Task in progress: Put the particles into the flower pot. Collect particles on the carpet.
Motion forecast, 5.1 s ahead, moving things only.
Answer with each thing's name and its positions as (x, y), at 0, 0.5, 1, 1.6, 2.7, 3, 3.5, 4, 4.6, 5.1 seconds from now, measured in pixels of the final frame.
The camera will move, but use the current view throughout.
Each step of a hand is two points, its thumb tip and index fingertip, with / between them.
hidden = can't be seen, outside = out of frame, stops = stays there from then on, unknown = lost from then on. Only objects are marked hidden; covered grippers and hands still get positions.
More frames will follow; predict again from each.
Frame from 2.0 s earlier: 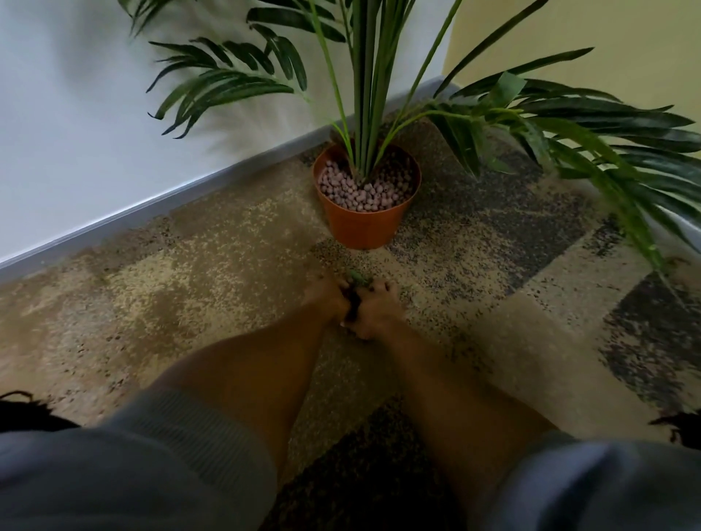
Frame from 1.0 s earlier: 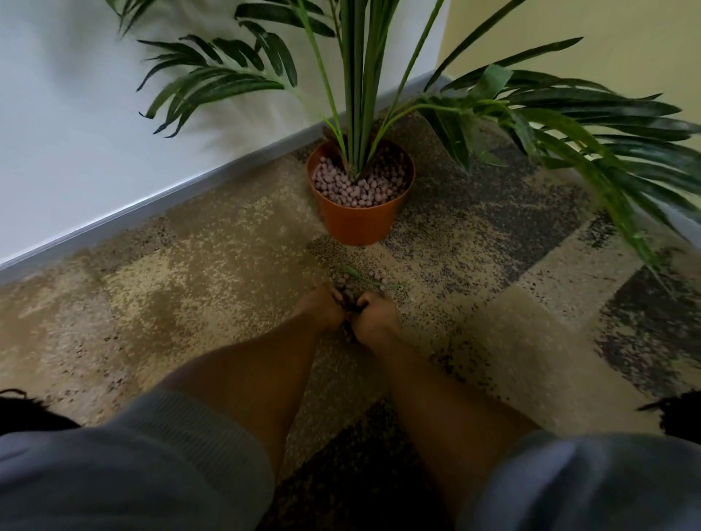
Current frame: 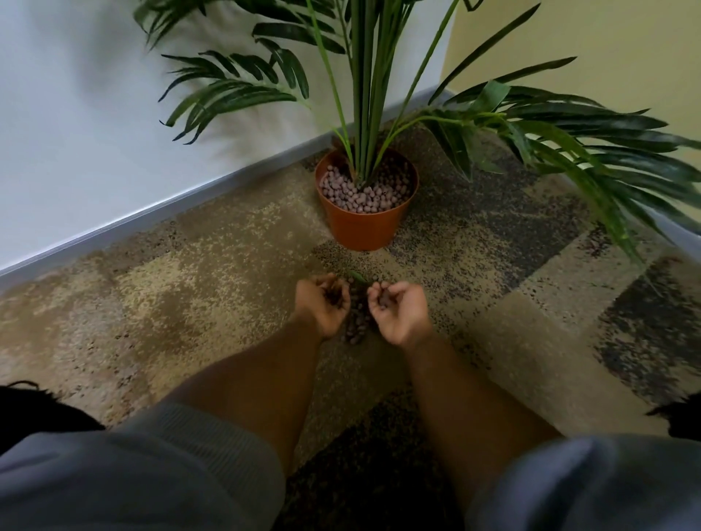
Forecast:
bunch of brown clay pebbles: (358, 298) (362, 192) (358, 307) (356, 311) (358, 314) (360, 309) (363, 249) (367, 190) (364, 295) (363, 303)
left hand: (329, 283)/(335, 278) (315, 177)/(335, 170) (303, 204)/(328, 194) (344, 326)/(352, 321) (342, 326)/(345, 326) (327, 309)/(337, 298) (311, 238)/(328, 225) (334, 175)/(354, 166) (330, 231)/(337, 221) (369, 329)/(360, 305)
right hand: (384, 293)/(386, 288) (405, 181)/(393, 183) (384, 204)/(372, 201) (351, 357)/(369, 308) (364, 320)/(368, 323) (382, 300)/(379, 295) (395, 234)/(381, 228) (408, 179)/(399, 183) (389, 238)/(378, 236) (372, 316)/(373, 301)

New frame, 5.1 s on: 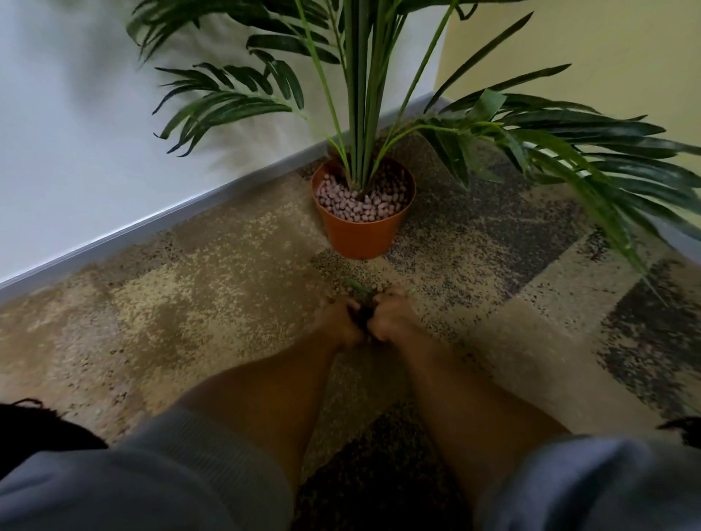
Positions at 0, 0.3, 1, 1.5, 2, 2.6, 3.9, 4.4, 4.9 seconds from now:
bunch of brown clay pebbles: (363, 313) (362, 321) (361, 319) (360, 307) (366, 220) (361, 201) (358, 308) stops
left hand: (369, 339)/(360, 315) (364, 356)/(351, 308) (359, 331)/(359, 328) (333, 302)/(349, 291) (311, 226)/(324, 206) (319, 206)/(338, 198) (361, 316)/(357, 304) (350, 319)/(346, 306) (345, 317)/(345, 314)
right hand: (372, 326)/(373, 310) (366, 326)/(362, 320) (371, 326)/(371, 328) (379, 292)/(365, 288) (402, 209)/(379, 201) (396, 190)/(387, 190) (359, 311)/(356, 306) (359, 312)/(361, 302) (368, 310)/(368, 308)

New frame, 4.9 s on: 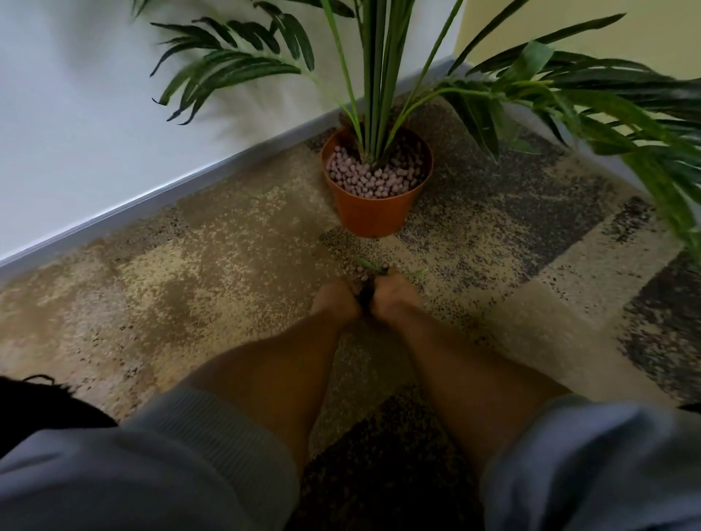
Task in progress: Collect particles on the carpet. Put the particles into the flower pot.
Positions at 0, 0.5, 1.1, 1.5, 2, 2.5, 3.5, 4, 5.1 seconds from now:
bunch of brown clay pebbles: (366, 292) (366, 281) (374, 192) (378, 169) (376, 174) (377, 275) (390, 287) (373, 295) (372, 173)
left hand: (355, 297)/(355, 294) (339, 273)/(341, 259) (325, 183)/(347, 169) (336, 139)/(355, 141) (333, 224)/(344, 221) (379, 279)/(354, 260) (360, 288)/(355, 290) (346, 278)/(358, 276) (321, 163)/(347, 160)
right hand: (379, 290)/(379, 288) (385, 266)/(378, 263) (413, 172)/(391, 172) (415, 150)/(402, 152) (387, 244)/(380, 244) (397, 259)/(393, 260) (391, 279)/(388, 275) (386, 283)/(379, 283) (395, 166)/(383, 158)

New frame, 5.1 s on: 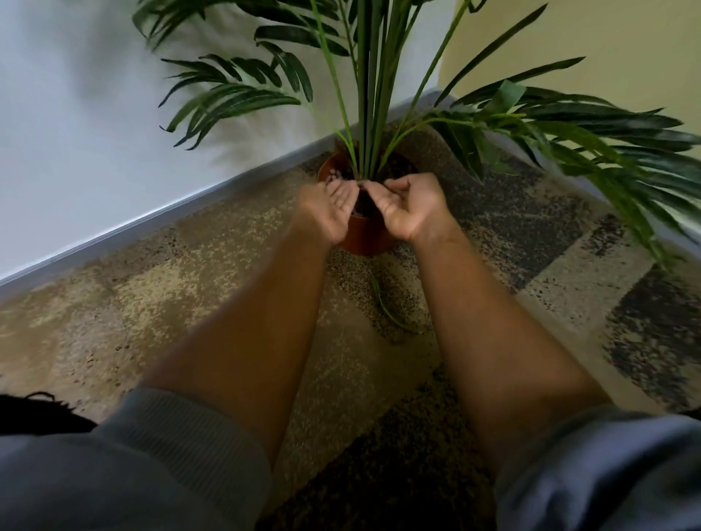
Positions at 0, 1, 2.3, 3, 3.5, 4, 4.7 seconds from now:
small green leaf: (384, 308) (384, 308) (384, 308) (384, 308) (384, 308) (391, 283) (426, 247)
left hand: (319, 184)/(343, 181) (333, 277)/(330, 268) (317, 196)/(337, 189) (321, 222)/(335, 213) (370, 277)/(374, 284) (385, 302)/(375, 302) (372, 247)/(380, 260)
right hand: (388, 187)/(377, 180) (385, 336)/(388, 329) (394, 190)/(377, 183) (384, 211)/(370, 207) (393, 288)/(391, 295) (389, 308)/(389, 310) (413, 277)/(410, 274)

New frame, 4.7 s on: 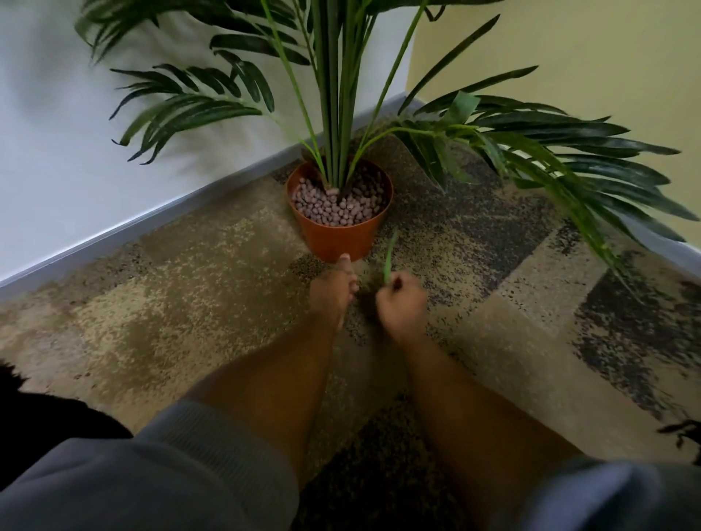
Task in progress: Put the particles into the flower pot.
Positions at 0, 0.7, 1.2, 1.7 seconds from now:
small green leaf: (389, 263) (352, 186) (329, 202) hidden
left hand: (344, 257)/(354, 269) (338, 193)/(339, 197) (295, 194)/(296, 186) (276, 198)/(286, 210)
right hand: (387, 285)/(384, 283) (355, 197)/(353, 194) (338, 212)/(337, 207) (320, 194)/(332, 185)

